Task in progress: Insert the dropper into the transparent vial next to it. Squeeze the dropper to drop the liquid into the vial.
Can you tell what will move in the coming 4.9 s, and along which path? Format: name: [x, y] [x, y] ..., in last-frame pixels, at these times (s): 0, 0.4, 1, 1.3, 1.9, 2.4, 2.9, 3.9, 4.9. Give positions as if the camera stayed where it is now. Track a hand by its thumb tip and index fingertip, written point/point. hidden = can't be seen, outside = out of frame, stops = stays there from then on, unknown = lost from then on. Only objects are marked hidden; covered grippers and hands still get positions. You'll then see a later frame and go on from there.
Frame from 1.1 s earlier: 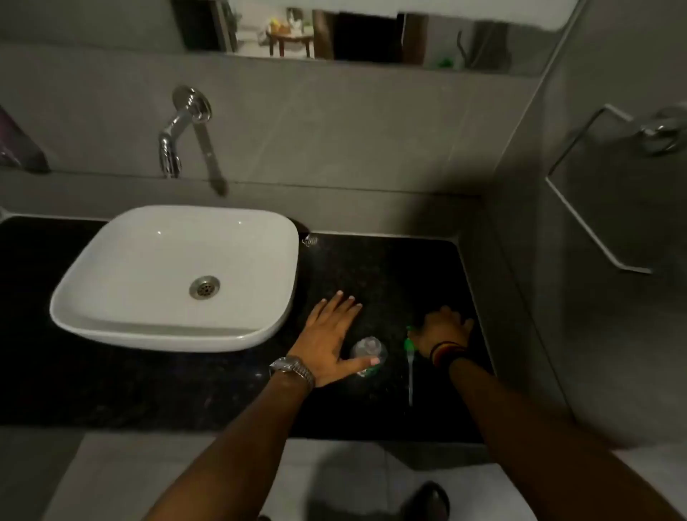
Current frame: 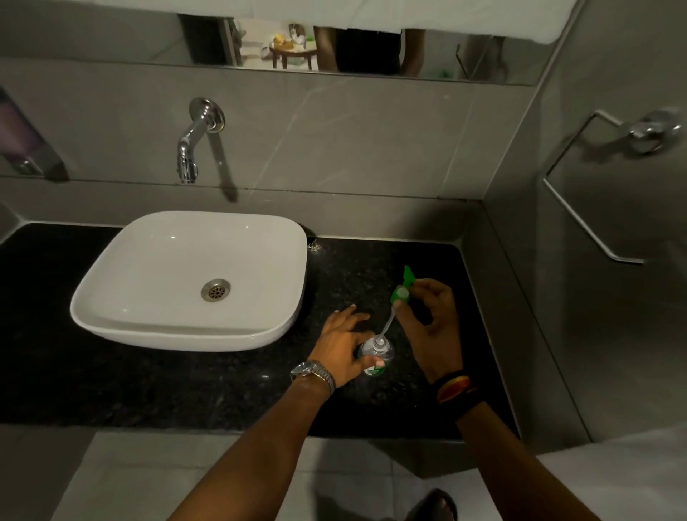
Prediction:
green pump dispenser top with tube: [401, 292] [382, 337] [382, 338] [383, 338] [381, 340] [382, 330] [383, 336] stops
right hand: [396, 303]/[401, 293] [374, 352]/[387, 343] [375, 352]/[388, 336] [373, 351]/[383, 335] [378, 352]/[381, 338] [366, 342]/[388, 338] [372, 353]/[384, 332] [374, 347]/[386, 337] [387, 340]/[403, 360]

